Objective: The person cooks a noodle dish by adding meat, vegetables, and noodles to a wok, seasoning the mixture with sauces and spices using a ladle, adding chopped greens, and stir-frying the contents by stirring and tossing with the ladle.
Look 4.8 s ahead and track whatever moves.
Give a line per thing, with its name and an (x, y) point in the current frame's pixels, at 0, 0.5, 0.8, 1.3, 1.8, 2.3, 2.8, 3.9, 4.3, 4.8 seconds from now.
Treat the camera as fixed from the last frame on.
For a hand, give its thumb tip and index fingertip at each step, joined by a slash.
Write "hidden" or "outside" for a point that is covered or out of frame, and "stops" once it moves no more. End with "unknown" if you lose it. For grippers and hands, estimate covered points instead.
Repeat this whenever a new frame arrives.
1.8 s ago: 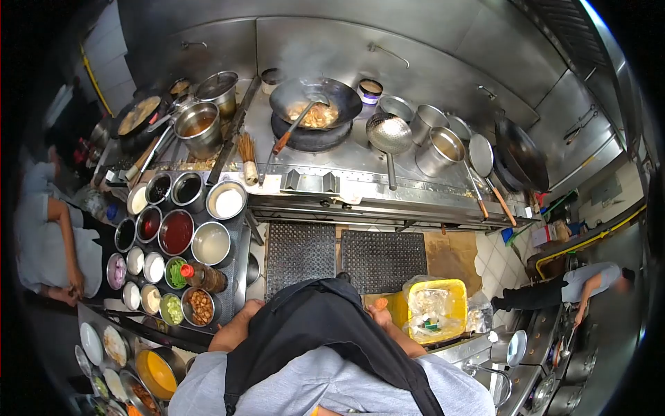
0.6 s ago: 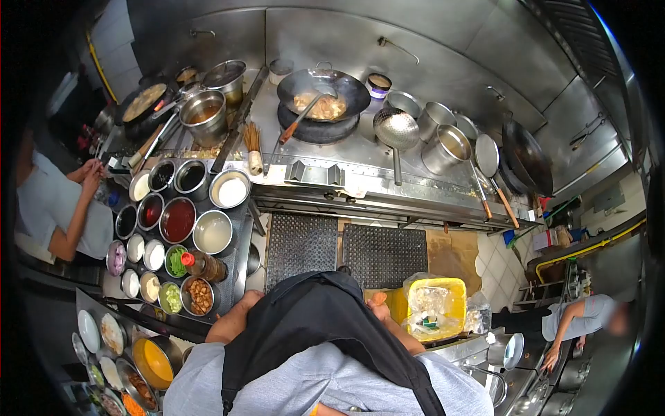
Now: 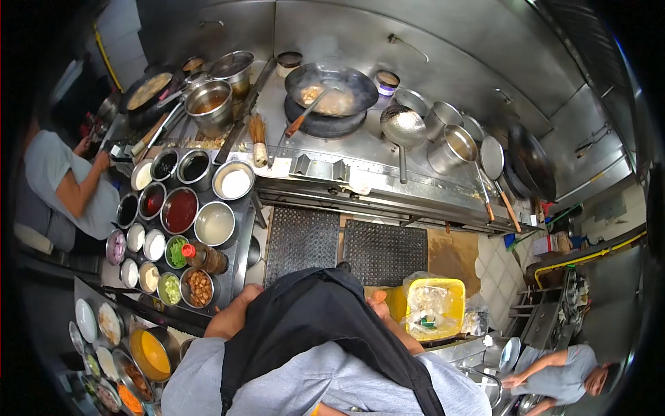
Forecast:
orange cloth: (378, 296) hidden hidden hidden hidden hidden hidden (381, 273) (376, 264) (373, 261)
left hand: (267, 295)/(265, 295) (265, 289)/(266, 289) (183, 284)/(184, 286) (169, 242)/(170, 242) (181, 250)/(176, 247) (175, 251)/(170, 247) (189, 253)/(185, 248) (175, 248)/(173, 251) stops

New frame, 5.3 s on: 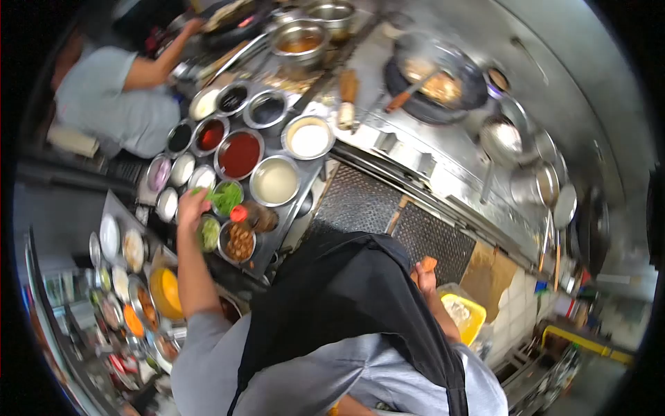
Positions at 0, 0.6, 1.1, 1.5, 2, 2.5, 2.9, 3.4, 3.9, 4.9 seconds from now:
long metal ladle with wooden handle: (416, 85) (416, 85) (416, 85) (416, 85) (402, 85) (404, 92) (401, 95) (397, 95) (400, 92) (403, 82)
orange cloth: (425, 268) (453, 225) (486, 209) (484, 177) (438, 109) (442, 117) (446, 117) (449, 117) (450, 119) (446, 113)
handful of chopped greens: (202, 192) (421, 71) (434, 39) (448, 91) (448, 91) hidden hidden hidden hidden hidden
left hand: (206, 190)/(206, 189) (448, 67)/(439, 67) (452, 42)/(447, 42) (434, 65)/(432, 57) (415, 102)/(405, 92) (387, 96)/(395, 81) (382, 92)/(386, 80) (374, 99)/(381, 83) (387, 97)/(390, 83) (377, 75)/(394, 64)
right hand: (417, 264)/(416, 266) (454, 216)/(453, 215) (485, 201)/(482, 201) (484, 167)/(478, 168) (440, 99)/(435, 102) (445, 109)/(438, 108) (449, 110)/(441, 108) (454, 110)/(444, 109) (453, 112)/(445, 112) (447, 104)/(441, 103)

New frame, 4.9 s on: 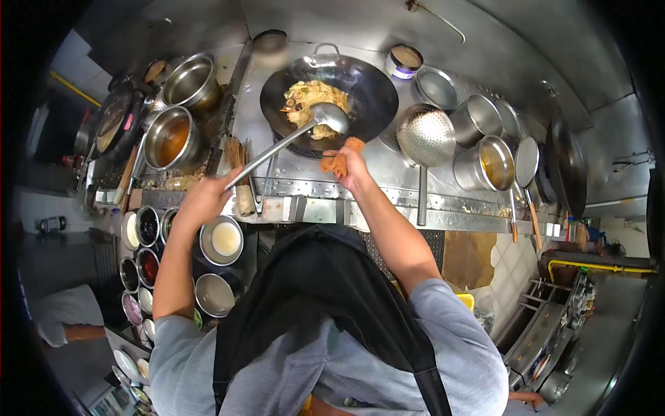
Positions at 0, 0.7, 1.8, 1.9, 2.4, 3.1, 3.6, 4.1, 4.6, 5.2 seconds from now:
black wok with noodles: (329, 102) (329, 108) (329, 97) (330, 100) (330, 124) (330, 108) (329, 98) (329, 97) (329, 113) (331, 125)
long metal ladle with wooden handle: (279, 146) (281, 170) (286, 143) (286, 150) (280, 148) (271, 161) (283, 111) (289, 131) (283, 156) (283, 157)
orange cloth: (339, 159) (336, 170) (340, 155) (342, 157) (343, 207) (343, 168) (339, 155) (338, 155) (333, 188) (341, 207)
left hand: (227, 195)/(239, 167) (234, 236)/(238, 207) (283, 186)/(278, 168) (265, 206)/(264, 181) (238, 217)/(240, 186) (224, 229)/(228, 198) (275, 150)/(269, 133) (247, 167)/(260, 142) (252, 207)/(254, 182) (254, 216)/(255, 189)
right hand: (336, 148)/(329, 150) (338, 162)/(329, 160) (339, 146)/(331, 146) (341, 146)/(333, 147) (342, 201)/(335, 197) (344, 155)/(333, 156) (340, 146)/(332, 147) (337, 146)/(329, 148) (333, 183)/(324, 180) (339, 199)/(331, 196)

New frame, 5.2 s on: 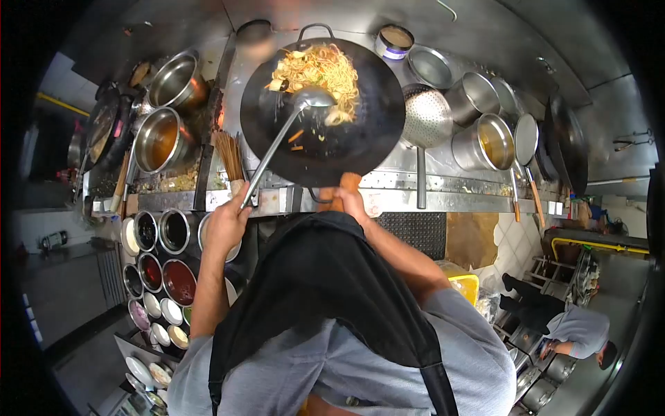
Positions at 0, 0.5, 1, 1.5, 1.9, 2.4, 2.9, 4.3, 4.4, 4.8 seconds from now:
black wok with noodles: (322, 111) (319, 85) (318, 80) (319, 94) (321, 99) (320, 98) (319, 82) (319, 94) (320, 102) (321, 88)
long metal ladle with wooden handle: (272, 149) (291, 130) (271, 121) (263, 147) (267, 161) (270, 145) (291, 91) (274, 156) (274, 154) (270, 132)
orange cloth: (338, 194) (330, 143) (333, 141) (337, 159) (338, 166) (338, 164) (333, 141) (327, 160) (331, 185) (332, 146)
left hand: (248, 212)/(246, 185) (271, 175)/(270, 153) (274, 161)/(265, 145) (218, 203)/(225, 175) (216, 233)/(219, 203) (236, 212)/(236, 183) (284, 123)/(279, 104) (240, 216)/(241, 189) (252, 210)/(250, 183) (243, 193)/(240, 168)
right hand: (335, 187)/(326, 184) (329, 134)/(322, 136) (331, 131)/(327, 130) (335, 151)/(329, 151) (337, 157)/(329, 157) (337, 153)/(328, 154) (332, 132)/(322, 135) (327, 150)/(318, 152) (329, 178)/(320, 176) (332, 136)/(322, 139)

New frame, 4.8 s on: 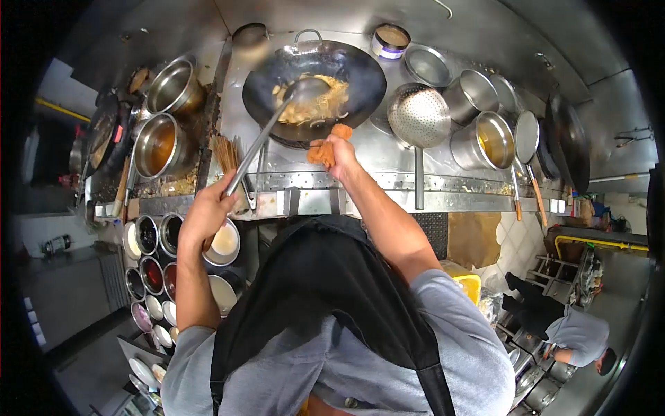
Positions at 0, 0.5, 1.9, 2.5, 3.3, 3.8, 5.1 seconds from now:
long metal ladle with wooden handle: (262, 137) (265, 138) (256, 152) (269, 98) (251, 157) (260, 164) (262, 142)
orange cloth: (326, 149) (327, 144) (329, 150) (324, 143) (319, 154) (324, 164) (329, 147)
left hand: (236, 199)/(233, 174) (261, 185)/(255, 167) (218, 223)/(217, 195) (268, 136)/(260, 119) (210, 219)/(213, 193) (221, 232)/(222, 205) (232, 209)/(232, 184)
right hand: (326, 138)/(317, 142) (326, 134)/(318, 136) (329, 140)/(320, 143) (327, 131)/(320, 136) (320, 144)/(310, 144) (324, 153)/(316, 155) (328, 136)/(322, 137)

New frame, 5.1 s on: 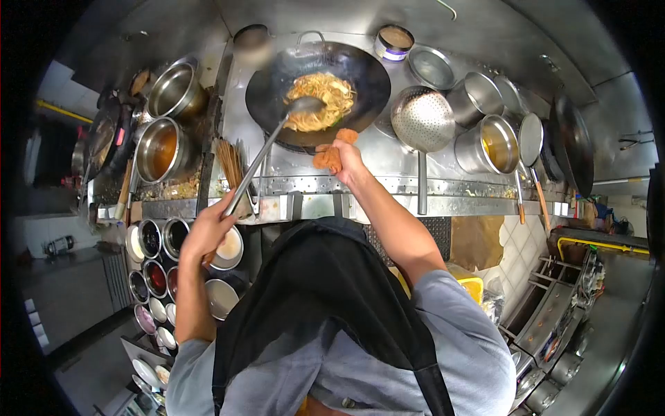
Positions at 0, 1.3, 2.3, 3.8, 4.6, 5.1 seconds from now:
black wok with noodles: (318, 94) (317, 107) (315, 89) (319, 117) (316, 86) (315, 98)
long metal ladle with wooden handle: (264, 150) (271, 162) (276, 106) (271, 169) (262, 115) (270, 161)
orange cloth: (332, 153) (330, 181) (330, 150) (331, 204) (327, 149) (329, 159)
left hand: (234, 217)/(234, 192) (245, 221)/(243, 196) (273, 136)/(267, 119) (249, 231)/(245, 205) (263, 159)/(253, 142) (240, 219)/(241, 189)
right hand: (332, 142)/(325, 142) (330, 171)/(319, 173) (328, 140)/(321, 142) (332, 200)/(319, 197) (327, 141)/(317, 144) (329, 148)/(319, 151)

